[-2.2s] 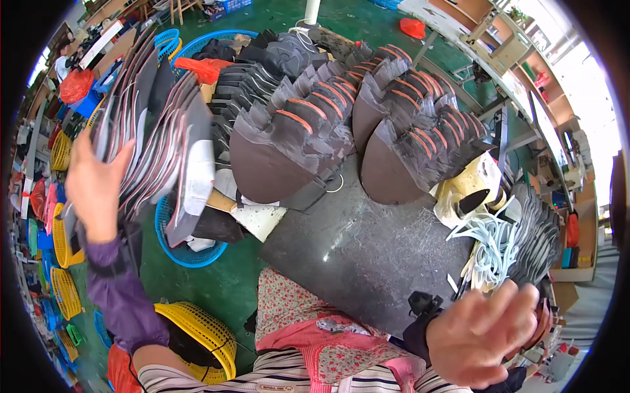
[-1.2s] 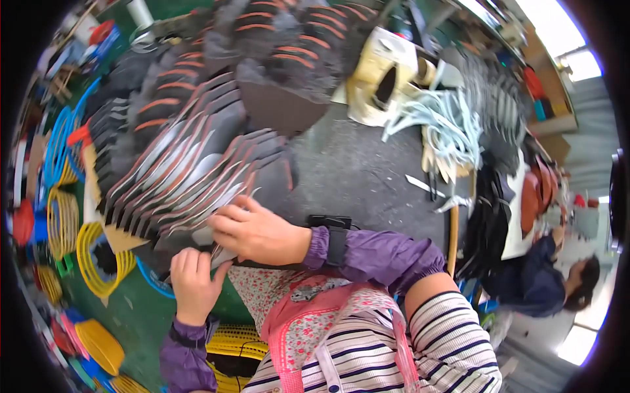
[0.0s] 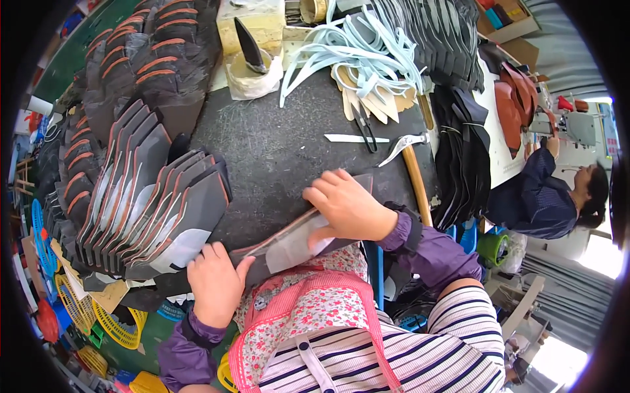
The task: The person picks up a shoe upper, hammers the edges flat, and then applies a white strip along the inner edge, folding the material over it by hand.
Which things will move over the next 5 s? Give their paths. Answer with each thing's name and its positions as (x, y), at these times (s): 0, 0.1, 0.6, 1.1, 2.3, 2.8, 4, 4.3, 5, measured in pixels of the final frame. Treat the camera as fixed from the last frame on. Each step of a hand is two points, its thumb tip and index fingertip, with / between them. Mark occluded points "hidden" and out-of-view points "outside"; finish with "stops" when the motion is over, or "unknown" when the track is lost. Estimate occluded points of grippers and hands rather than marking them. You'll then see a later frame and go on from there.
grey and brown shoe upper with black lining: (290, 246) (299, 241) (322, 225) (328, 225) (327, 229) (323, 233) (309, 244) (305, 245) (299, 250)
wooden-handled hammer: (412, 167) (412, 167) (414, 164) (391, 193) (373, 203) (365, 205) (340, 237) (338, 238) (325, 252)
left hand: (240, 273)/(226, 263) (255, 253)/(239, 231) (331, 197)/(326, 185) (333, 200)/(334, 186) (325, 217)/(323, 202) (313, 229)/(311, 215) (296, 238)/(288, 229) (291, 242)/(287, 228) (285, 252)/(282, 242)
right hand: (310, 236)/(314, 199) (317, 221)/(327, 185) (404, 167)/(415, 157) (369, 206)/(375, 191) (361, 212)/(355, 197) (350, 221)/(349, 205) (332, 240)/(328, 228) (330, 241)/(330, 227) (322, 259)/(321, 240)

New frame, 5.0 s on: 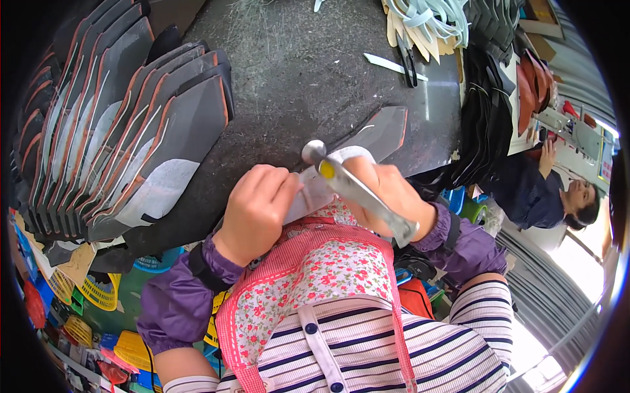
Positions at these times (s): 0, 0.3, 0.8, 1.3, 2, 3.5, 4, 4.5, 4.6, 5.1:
grey and brown shoe upper with black lining: (315, 189) (302, 193) (294, 190) (284, 193) (278, 194) (358, 161) (390, 173) stops
wooden-handled hammer: (361, 194) (348, 197) (314, 220) (307, 222) (298, 224) (439, 137) stops
thin white strip: hidden hidden hidden hidden hidden hidden (440, 72) (502, 84) (502, 73) (508, 81)
tangled bunch of white strips: (428, 17) (428, 17) (428, 17) (428, 17) (428, 17) (428, 17) (396, 3) (418, 23) (414, 16) (407, 17)
left hand: (295, 191)/(294, 178) (279, 194)/(280, 183) (262, 206)/(262, 194) (249, 215)/(246, 197) (244, 218)/(237, 206) (336, 211)/(322, 151) (379, 39)/(401, 20) (416, 67)/(424, 55) (436, 67)/(439, 54) (426, 50)/(437, 25)
right hand: (343, 202)/(349, 178) (329, 198)/(331, 179) (317, 224)/(313, 202) (308, 224)/(306, 202) (304, 227)/(296, 206) (411, 45)/(414, 38) (443, 94)/(449, 86) (507, 81)/(488, 74) (502, 72)/(483, 65) (507, 82)/(488, 77)

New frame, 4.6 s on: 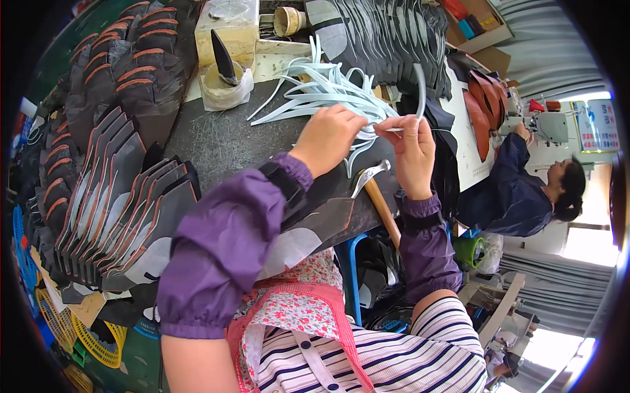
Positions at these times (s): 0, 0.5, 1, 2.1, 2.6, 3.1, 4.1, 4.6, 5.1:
grey and brown shoe upper with black lining: (292, 243) (292, 243) (292, 243) (292, 243) (250, 256) (237, 253) (280, 237) (281, 232) (263, 249)
thin white strip: (415, 120) (426, 123) (422, 120) (413, 160) (264, 243) (252, 260) (279, 243) (278, 244) (262, 256)
tangled bunch of white strips: (333, 98) (334, 97) (339, 104) (335, 111) (337, 118) stops
left hand: (360, 137)/(360, 125) (354, 122)/(358, 96) (346, 136)/(343, 123) (337, 148)/(335, 133) (242, 288)/(235, 273) (247, 290)/(236, 272) (297, 278)/(287, 244) (285, 259)/(289, 239) (299, 288)/(286, 261)
right hand: (414, 119)/(397, 120) (425, 125)/(408, 128) (427, 115)/(413, 117) (391, 152)/(389, 156) (273, 256)/(273, 255) (255, 264)/(262, 264) (314, 224)/(317, 216) (320, 215)/(324, 208) (311, 234)/(316, 228)

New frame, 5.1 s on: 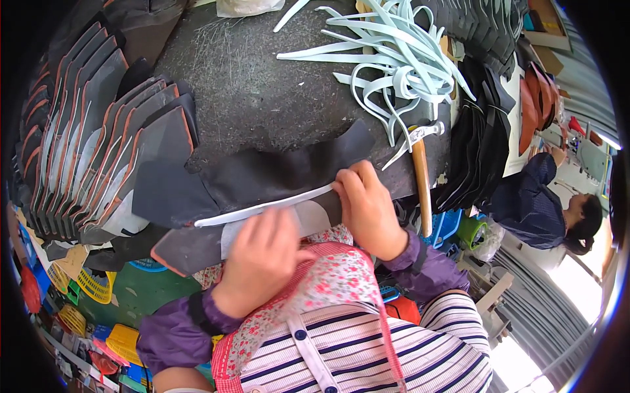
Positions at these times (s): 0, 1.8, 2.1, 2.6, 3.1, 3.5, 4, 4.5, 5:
grey and brown shoe upper with black lining: (271, 206) (270, 219) (270, 221) (274, 227) (277, 228) (277, 230) (277, 221) (282, 216) (315, 193)
thin white strip: (268, 207) (240, 225) hidden hidden hidden hidden hidden hidden hidden
left hand: (306, 252)/(297, 218) (238, 262)/(237, 239) (201, 240)/(184, 230) (197, 239)/(170, 218) (188, 242)/(183, 216) (188, 240)/(180, 214) (262, 255)/(252, 228) (269, 251)/(270, 238) (279, 253)/(290, 246)
right hand: (332, 188)/(340, 183) (306, 252)/(295, 232) (266, 255)/(265, 227) (264, 263)/(256, 244) (251, 267)/(250, 253) (235, 266)/(234, 250) (284, 253)/(277, 228) (295, 250)/(282, 229) (350, 228)/(342, 207)

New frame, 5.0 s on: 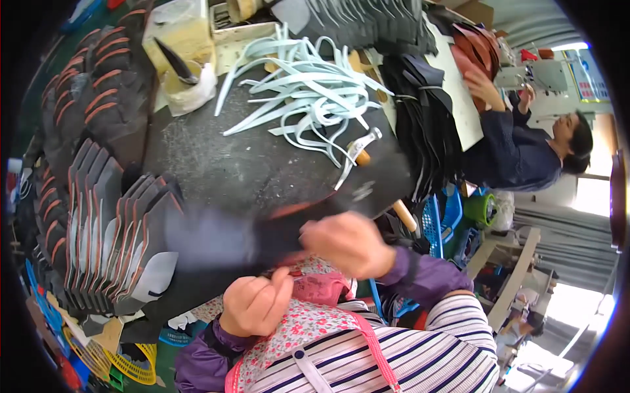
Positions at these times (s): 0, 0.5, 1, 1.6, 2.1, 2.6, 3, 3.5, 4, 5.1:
grey and brown shoe upper with black lining: (290, 228) (422, 107) (415, 107) stops
grey shoe upper with black tab: hidden (153, 264) (157, 249) (191, 309) (255, 315) (286, 243) (277, 233) (282, 232) (287, 232) (279, 240)
wooden-handled hammer: (366, 162) (366, 162) (366, 162) (366, 162) (366, 162) (366, 162) (374, 161) (380, 176) (326, 184) (311, 223)
left hand: (274, 283)/(280, 274) (175, 269)/(149, 258) (168, 251)/(144, 225) (156, 269)/(139, 227) (150, 295)/(147, 261) (291, 242)/(274, 213) (271, 218)/(266, 189) (279, 205)/(279, 182) (280, 209)/(280, 190) (263, 242)/(262, 230)
right hand: (329, 246)/(313, 231) (449, 99)/(450, 95) (179, 209)/(175, 192) (236, 322)/(241, 317) (313, 274)/(325, 267) (331, 187)/(346, 166) (369, 168)/(378, 153) (359, 181)/(359, 159) (310, 197)/(305, 182) (297, 227)/(295, 212)

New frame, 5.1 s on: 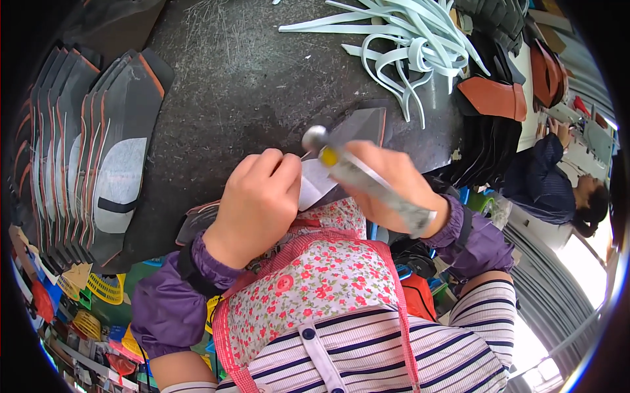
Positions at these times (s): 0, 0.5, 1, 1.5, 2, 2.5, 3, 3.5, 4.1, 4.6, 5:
grey shoe upper with black tab: (310, 185) (289, 202) (266, 216) (254, 213) (241, 218) (243, 220) (281, 203) (294, 154) (253, 181) (244, 184) (244, 184)
wooden-handled hammer: (369, 182) (326, 208) (311, 215) (275, 242) (270, 246) (274, 241) (393, 177) (447, 121) (449, 156) stops
thin white strip: hidden hidden hidden hidden hidden hidden hidden hidden outside (391, 128) (511, 146)
left hand: (290, 183)/(295, 169) (273, 199)/(272, 183) (251, 213)/(246, 202) (226, 223)/(224, 211) (213, 227)/(212, 217) (216, 235)/(208, 225) (252, 234)/(226, 206) (265, 210)/(253, 150) (285, 225)/(266, 185) (354, 128)/(347, 53) (293, 70)/(308, 26)
right hand: (342, 177)/(346, 159) (318, 202)/(316, 181) (302, 218)/(296, 192) (287, 237)/(274, 213) (275, 242)/(261, 221) (276, 247)/(257, 227) (374, 174)/(385, 156) (440, 121)/(448, 120) outside (370, 149)/(369, 137) (495, 144)/(477, 120)

